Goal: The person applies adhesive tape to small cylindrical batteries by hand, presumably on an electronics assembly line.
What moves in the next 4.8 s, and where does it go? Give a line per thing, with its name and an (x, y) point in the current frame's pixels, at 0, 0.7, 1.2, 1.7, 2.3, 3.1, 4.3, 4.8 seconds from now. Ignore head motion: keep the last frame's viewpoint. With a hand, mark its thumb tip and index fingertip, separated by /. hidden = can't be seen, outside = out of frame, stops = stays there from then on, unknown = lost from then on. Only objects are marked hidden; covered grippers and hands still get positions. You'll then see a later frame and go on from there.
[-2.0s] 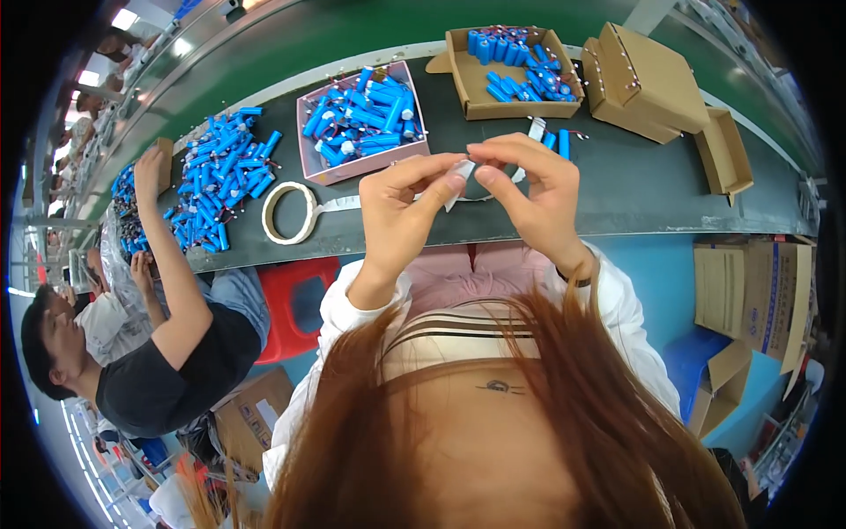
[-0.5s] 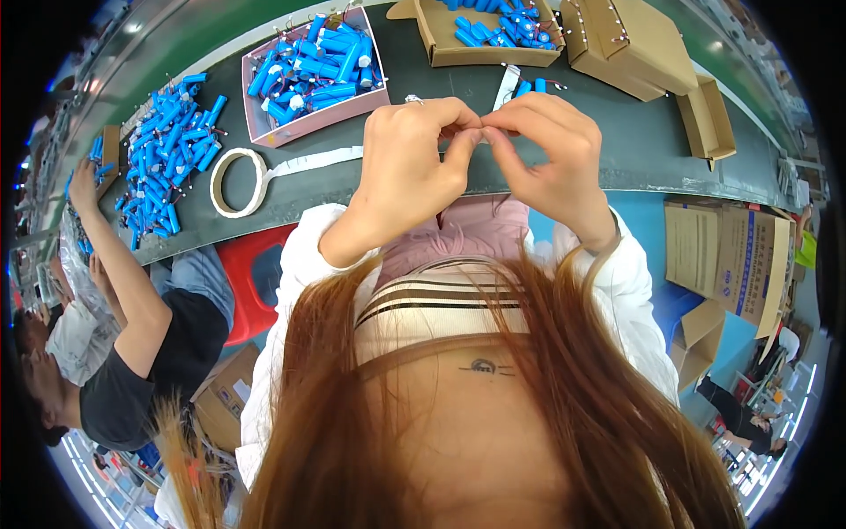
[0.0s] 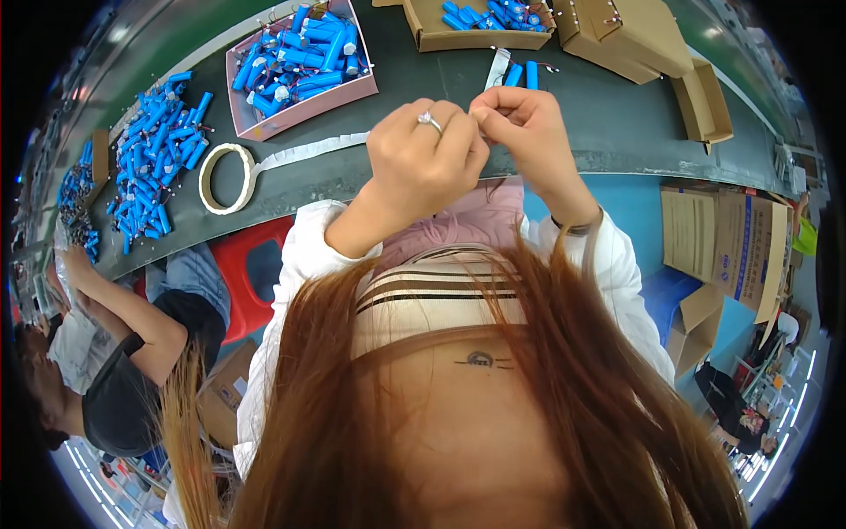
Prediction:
blue cylindrical battery with wires: (531, 75) (531, 75) (533, 71) (558, 94) (484, 133) (458, 151) stops
small white tape piece: hidden (568, 44) (554, 34) (614, 81) (566, 76) (481, 156) stops
small white tape piece: hidden (456, 91) (465, 106) (445, 70) (411, 75) (354, 208) (387, 228) (401, 216)
left hand: (467, 121)/(459, 130) (438, 102)/(461, 85) (439, 106)/(467, 98) (472, 119)/(447, 74) (490, 149)/(398, 72) (459, 156)/(355, 161) (451, 140)/(375, 195) (453, 147)/(394, 198)
right hand: (472, 111)/(467, 117) (555, 95)/(575, 50) (534, 85)/(555, 41) (561, 114)/(615, 81) (508, 144)/(575, 77) (499, 149)/(494, 82) (486, 157)/(482, 104) (484, 155)/(483, 110)

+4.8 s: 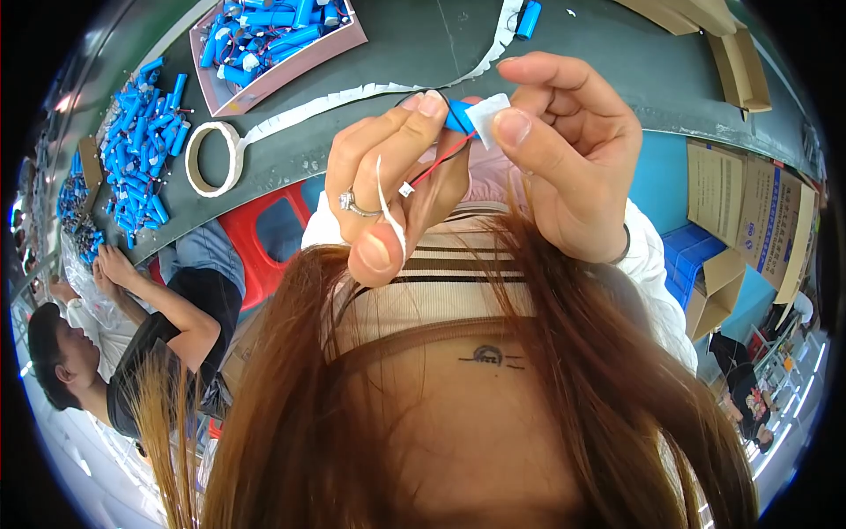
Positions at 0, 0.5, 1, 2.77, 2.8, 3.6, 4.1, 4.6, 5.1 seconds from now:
blue cylindrical battery with wires: (457, 116) (461, 119) (463, 121) (420, 105) (423, 102) hidden hidden hidden hidden
small white tape piece: (389, 209) (395, 208) (420, 211) (345, 78) (348, 79) outside (230, 30) (177, 74) (198, 64)
left hand: (456, 106)/(366, 204) (456, 107)/(388, 163) (459, 110)/(373, 206) (436, 99)/(307, 86) (436, 99)/(310, 88) (240, 32)/(158, 9) (250, 51)/(224, 26) (205, 87)/(170, 75) (223, 69)/(193, 41)
right hand: (496, 120)/(492, 59) (511, 126)/(507, 62) (494, 129)/(490, 79) (458, 114)/(451, 69) (451, 111)/(445, 71) (373, 87)/(348, 53) (462, 66)/(443, 47) (464, 102)/(445, 83) (469, 114)/(454, 91)

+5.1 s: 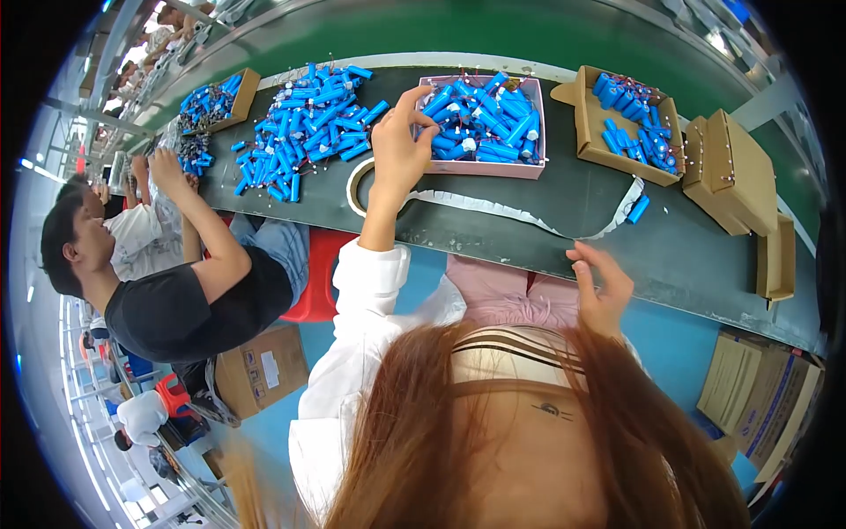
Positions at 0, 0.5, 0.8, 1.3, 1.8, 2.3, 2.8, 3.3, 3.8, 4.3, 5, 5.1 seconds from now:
blue cylindrical battery with wires: (637, 209) (637, 209) (637, 209) (637, 209) (637, 209) (656, 230) (659, 266) (635, 275) (611, 268) (607, 275) stops
small white tape piece: (442, 119) (486, 138) (517, 153) (620, 245) (695, 191) (702, 200) (724, 233) (701, 228) (660, 272) (636, 286) (612, 297) (611, 297)
long white tape strip attached to a roll: (522, 216) (522, 216) (522, 216) (522, 216) (522, 216) (537, 216) (550, 201) stops
left hand: (433, 129)/(430, 92) (430, 124)/(411, 95) (490, 181)/(505, 138) (602, 264)/(616, 217) (594, 265)/(602, 241) (602, 271)/(614, 253) (615, 277)/(627, 256) (619, 276)/(627, 263) (611, 274)/(611, 255) (608, 283)/(613, 260) (593, 281)/(612, 257) (592, 281)/(613, 257)
right hand: (581, 264)/(579, 244) (577, 269)/(576, 249) (597, 247)/(595, 229) (624, 258)/(627, 256) (647, 223)/(687, 199) (651, 223)/(699, 208) (669, 248)/(714, 237) (626, 266)/(689, 235) (657, 284)/(659, 275) (641, 302)/(644, 257) (634, 308)/(667, 201) (631, 305)/(662, 200)

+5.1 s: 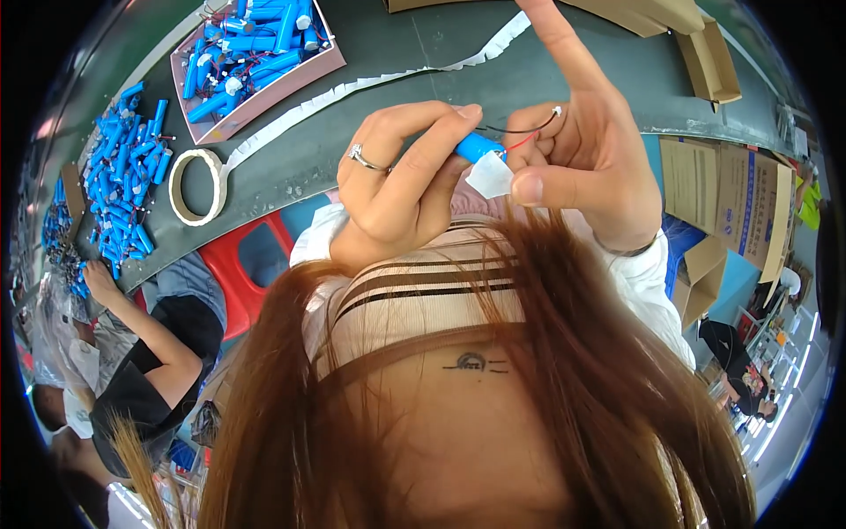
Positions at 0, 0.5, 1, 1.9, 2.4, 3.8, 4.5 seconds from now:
blue cylindrical battery with wires: (476, 147) (472, 148) (469, 150) (432, 130) (428, 157) (444, 171) (453, 173)
small white tape piece: (489, 176) (495, 173) (481, 167) (461, 120) (490, 166) (477, 181) (483, 184)
left hand: (463, 154)/(471, 112) (463, 154)/(468, 113) (457, 150)/(464, 117) (418, 136)/(407, 134) (421, 146)/(402, 152) (444, 154)/(426, 168) (441, 156)/(429, 174)
right hand: (523, 186)/(520, 4) (536, 223)/(611, 2) (494, 173)/(478, 33) (479, 128)/(472, 143) (519, 153)/(521, 175) (497, 179)/(510, 192) (483, 178)/(504, 190)

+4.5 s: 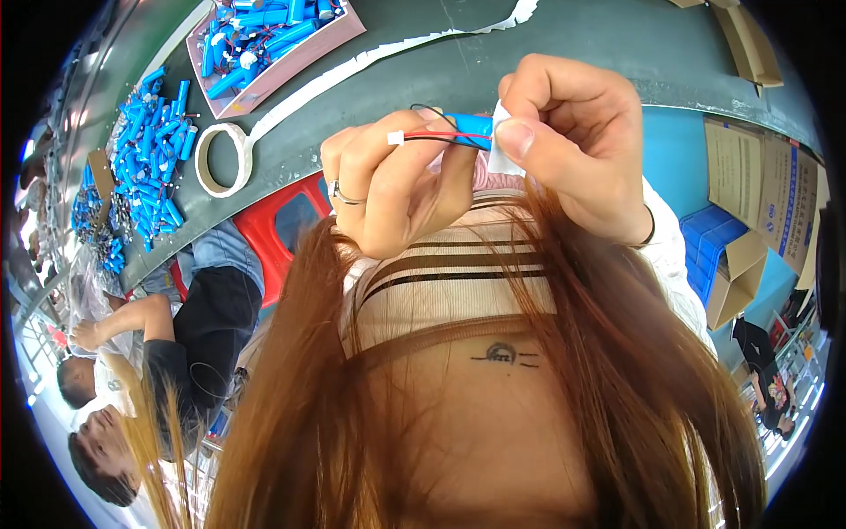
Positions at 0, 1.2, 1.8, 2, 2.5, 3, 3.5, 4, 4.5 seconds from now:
blue cylindrical battery with wires: (471, 131) (460, 51) (458, 58) (458, 60) (461, 60) (455, 67) stops
small white tape piece: (504, 143) (481, 51) (472, 43) (471, 43) (460, 42) (467, 45) (461, 47) (467, 51) (457, 48)
left hand: (462, 115)/(443, 132) (445, 64)/(431, 50) (479, 69)/(446, 48) (481, 70)/(451, 49) (479, 78)/(450, 54) (476, 77)/(447, 54) (447, 76)/(433, 60) (447, 70)/(431, 59) (448, 73)/(441, 60)
right hand: (503, 135)/(529, 150) (449, 73)/(433, 28) (500, 38)/(482, 7) (477, 43)/(467, 19) (484, 44)/(454, 27) (493, 44)/(475, 13) (456, 54)/(457, 29) (477, 58)/(459, 38) (456, 51)/(464, 50)

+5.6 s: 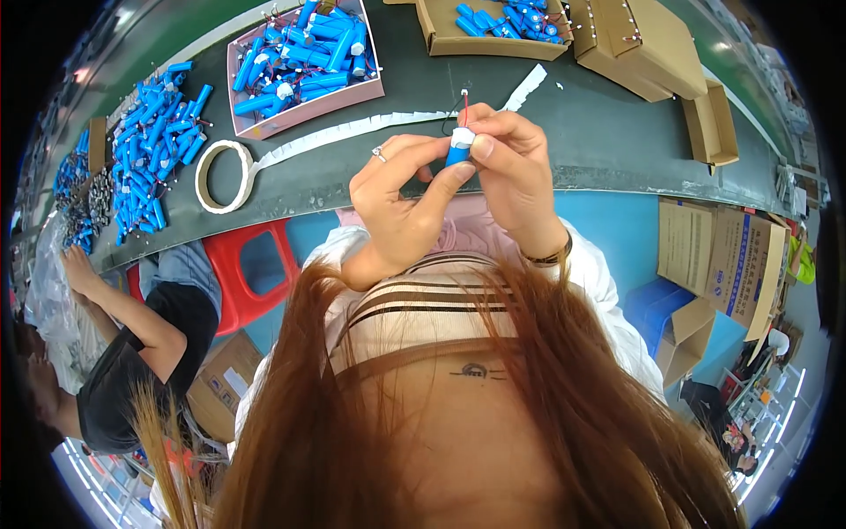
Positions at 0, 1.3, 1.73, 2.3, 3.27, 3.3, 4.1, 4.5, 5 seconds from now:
blue cylindrical battery with wires: (457, 152) (439, 144) (439, 143) (452, 155) hidden hidden hidden hidden hidden
small white tape piece: (461, 136) (443, 128) (445, 129) (464, 153) hidden hidden hidden hidden hidden
long white tape strip attached to a roll: (402, 118) (402, 118) (402, 118) (402, 118) (402, 118) (402, 118) (407, 118) (412, 125) (398, 136)
left hand: (466, 167)/(451, 144) (448, 160)/(436, 141) (448, 158)/(436, 135) (444, 165)/(441, 144) (267, 59)/(251, 53) (263, 60)/(248, 55) (532, 87)/(520, 58) (529, 96)/(530, 85) (535, 98)/(549, 87)
right hand: (475, 146)/(471, 131) (449, 130)/(424, 120) (451, 135)/(436, 127) (479, 156)/(441, 118) (537, 131)/(538, 122) (537, 125)/(539, 117) (542, 72)/(545, 70) (555, 77)/(553, 73) (578, 103)/(579, 114)

